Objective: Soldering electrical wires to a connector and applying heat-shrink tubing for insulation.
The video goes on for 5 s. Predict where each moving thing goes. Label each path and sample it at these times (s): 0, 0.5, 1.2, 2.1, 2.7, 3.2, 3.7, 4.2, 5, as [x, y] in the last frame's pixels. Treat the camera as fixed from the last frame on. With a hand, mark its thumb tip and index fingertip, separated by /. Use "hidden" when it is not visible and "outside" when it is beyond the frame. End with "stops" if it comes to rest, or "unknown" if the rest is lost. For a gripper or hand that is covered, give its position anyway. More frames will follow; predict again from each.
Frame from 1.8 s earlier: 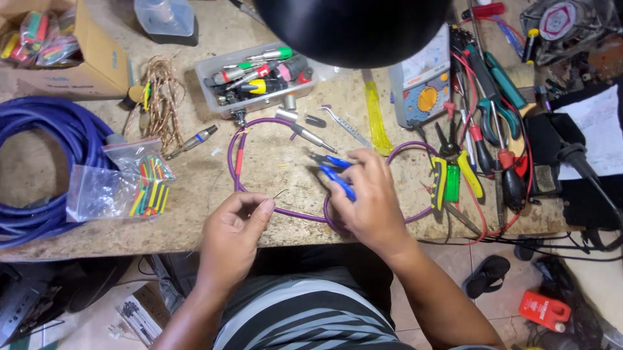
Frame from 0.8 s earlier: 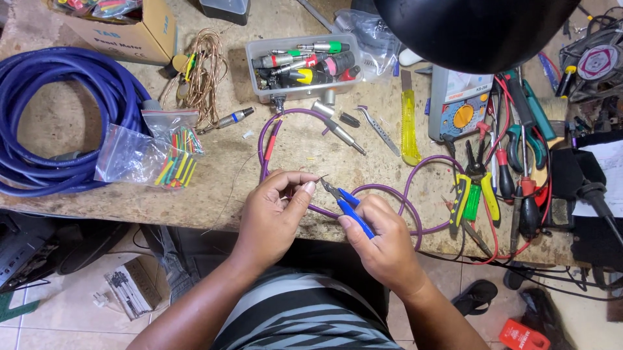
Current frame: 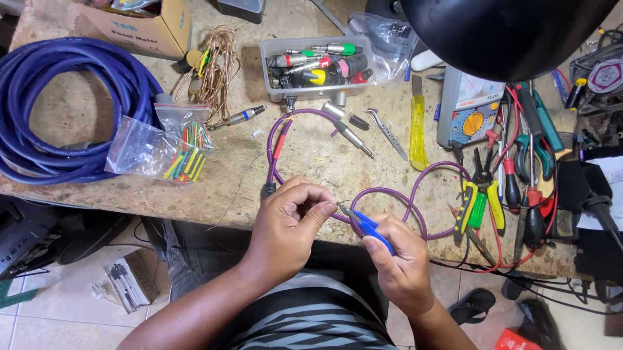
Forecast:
blue-handled flush cutters: [364, 225] [367, 229] [408, 179] [406, 177] [402, 194] [356, 215] [360, 216] [370, 210] [369, 205]
small black plug with thin wires: [306, 208] [311, 211] [291, 208] [298, 220] [299, 202] [302, 201] [299, 205] [311, 207] [312, 197]
left hand: [333, 203]/[333, 206] [337, 207]/[337, 212] [315, 201]/[317, 201] [326, 213]/[326, 213] [317, 196]/[322, 195] [323, 194]/[325, 193] [320, 197]/[322, 186] [336, 197]/[340, 191] [335, 187]/[342, 184]
right hand: [369, 237]/[372, 250] [374, 242]/[375, 253] [397, 190]/[412, 196] [394, 192]/[409, 193] [402, 212]/[395, 206] [354, 221]/[359, 237] [359, 220]/[361, 237] [369, 215]/[372, 233] [366, 212]/[371, 227]

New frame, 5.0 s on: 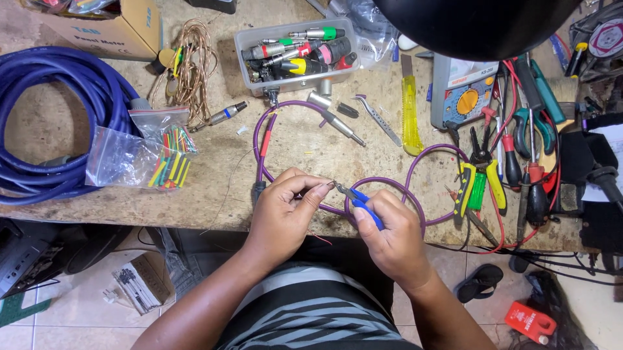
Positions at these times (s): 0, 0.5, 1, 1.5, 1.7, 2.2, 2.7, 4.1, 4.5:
blue-handled flush cutters: [359, 201] [356, 202] [351, 219] [344, 219] [391, 184] [408, 178] stops
small black plug with thin wires: [301, 196] [301, 198] [315, 208] [306, 212] [297, 211] [309, 212] [317, 219] [283, 211] [270, 212]
left hand: [324, 184]/[331, 180] [325, 188]/[332, 183] [345, 208]/[301, 221] [339, 207]/[293, 230] [322, 202]/[285, 227] [317, 223]/[299, 230] [329, 238]/[317, 236] [298, 209]/[303, 208] [287, 204]/[294, 205]
right hand: [358, 208]/[365, 222] [354, 211]/[362, 223] [357, 226]/[356, 245] [354, 225]/[341, 242] [393, 196]/[386, 215] [330, 218]/[326, 209] [328, 220]/[327, 214] [316, 194]/[318, 200] [323, 187]/[320, 171]

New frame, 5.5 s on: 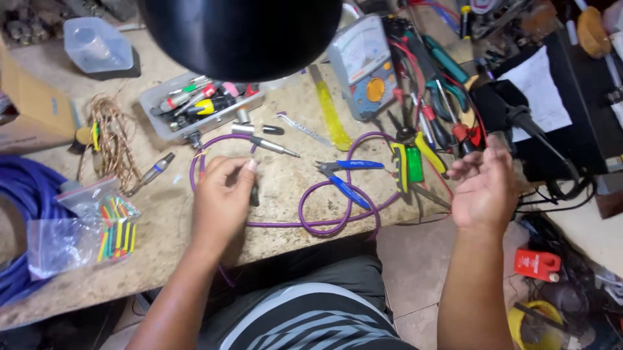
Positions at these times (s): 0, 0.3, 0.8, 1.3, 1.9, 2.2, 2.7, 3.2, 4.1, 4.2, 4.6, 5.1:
soldering iron: [533, 130] [533, 130] hidden hidden hidden [464, 126] [441, 144] [430, 148] [374, 160] [356, 168] [310, 179] [275, 171]
thin solder wire: hidden hidden hidden [176, 199] [180, 206] [179, 206] [176, 206] [154, 183] [201, 158] stops
left hand: [252, 165]/[256, 163] [248, 156]/[245, 148] [180, 201]/[172, 190] [175, 202]/[169, 188] [182, 206]/[171, 190] [179, 199]/[167, 178] [169, 210]/[171, 204] [149, 177]/[152, 176] [201, 163]/[200, 161] [201, 162]/[200, 159] [207, 161]/[206, 156] [208, 159]/[201, 152]
right hand: [492, 154]/[489, 141] [528, 140]/[512, 141] [546, 174]/[537, 162] [547, 188]/[532, 167] [498, 165]/[490, 146] [491, 167]/[490, 157] [454, 164]/[466, 145] [439, 166]/[450, 146] [376, 169]/[385, 151] [356, 178]/[368, 161] [314, 190]/[324, 173] [278, 181]/[286, 159]

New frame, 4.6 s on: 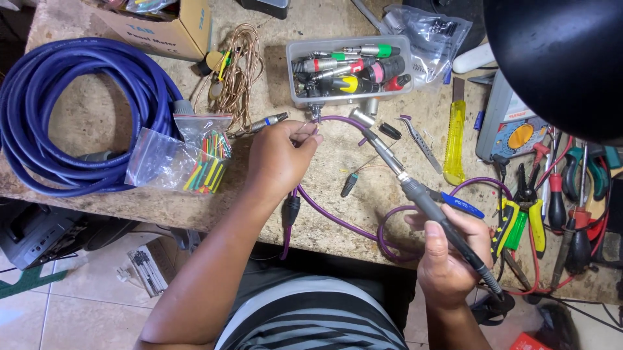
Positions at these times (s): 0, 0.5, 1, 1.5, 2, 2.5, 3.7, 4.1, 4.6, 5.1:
soldering iron: [435, 214] [429, 201] [405, 176] [363, 179] [336, 169] [337, 165] [328, 162] [324, 163] [325, 165] [346, 177]
purple audio cable: [352, 228] [349, 234] [349, 237] [343, 234] stops
left hand: [319, 138]/[317, 131] [323, 138]/[316, 126] [325, 136]/[316, 127] [315, 142]/[313, 125] [311, 140]/[312, 123] [315, 141]/[312, 127] [307, 138]/[311, 123] stops
right hand: [432, 226]/[447, 211] [421, 210]/[438, 190] [385, 173]/[401, 158] [341, 167]/[347, 160] [319, 156]/[329, 149] [319, 156]/[333, 148] [314, 149]/[317, 144] [310, 152]/[317, 146] [310, 154]/[317, 146] [327, 171]/[352, 158]

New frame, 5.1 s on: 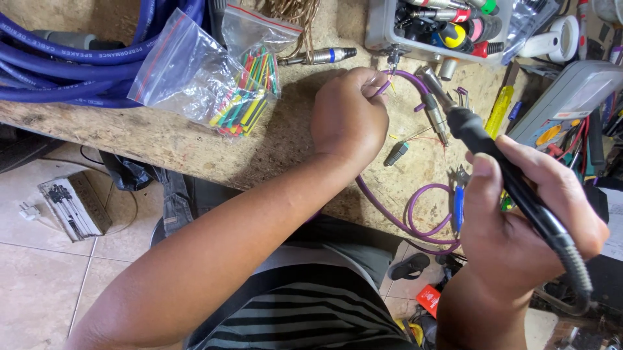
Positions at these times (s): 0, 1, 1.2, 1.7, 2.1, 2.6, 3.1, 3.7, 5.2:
soldering iron: [502, 168] [583, 209] [586, 214] [585, 217] [580, 214] [567, 201] [563, 194] [548, 172] [496, 149]
thin solder wire: hidden [385, 86] [388, 87] [401, 81] [403, 79] [402, 77] [398, 80] [399, 81] [394, 73]
left hand: [374, 98]/[386, 82] [392, 97]/[391, 85] [396, 96]/[391, 88] [405, 84]/[395, 88] [404, 83]/[400, 86] [404, 85]/[400, 83] [402, 83]/[393, 82] [402, 83]/[394, 83] [385, 78]/[380, 55]
right hand: [487, 157]/[506, 144] [577, 202]/[590, 187] [584, 205]/[595, 191] [582, 209]/[593, 197] [570, 209]/[582, 194] [562, 200]/[569, 182] [557, 192]/[565, 175] [533, 165]/[540, 147] [479, 144]/[489, 130]

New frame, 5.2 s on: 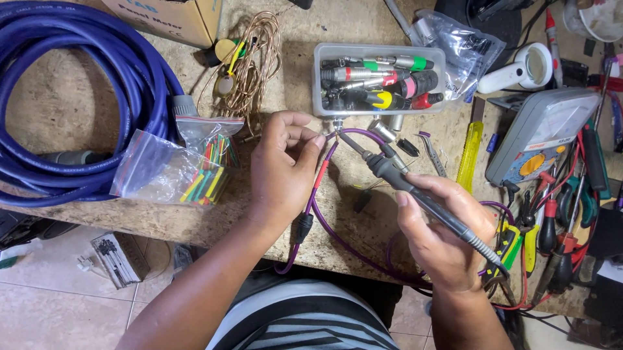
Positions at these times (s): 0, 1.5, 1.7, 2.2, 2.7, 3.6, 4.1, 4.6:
soldering iron: [421, 198] [414, 195] [414, 196] [406, 201] [396, 205] [437, 218] [519, 239] [533, 255]
thin solder wire: [326, 136] [329, 145] [329, 143] [329, 143] [328, 143] [329, 144] [304, 141] [421, 189]
left hand: [319, 140]/[309, 124] [330, 153]/[330, 143] [328, 152]/[329, 141] [326, 151]/[330, 139] [325, 151]/[329, 139] [329, 151]/[332, 141] [307, 147]/[310, 133] [414, 188]/[413, 188]
right hand: [404, 195]/[413, 180] [399, 193]/[407, 180] [398, 193]/[407, 180] [389, 196]/[402, 182] [381, 200]/[392, 188] [425, 216]/[444, 197] [512, 244]/[529, 229] [534, 255]/[536, 240]

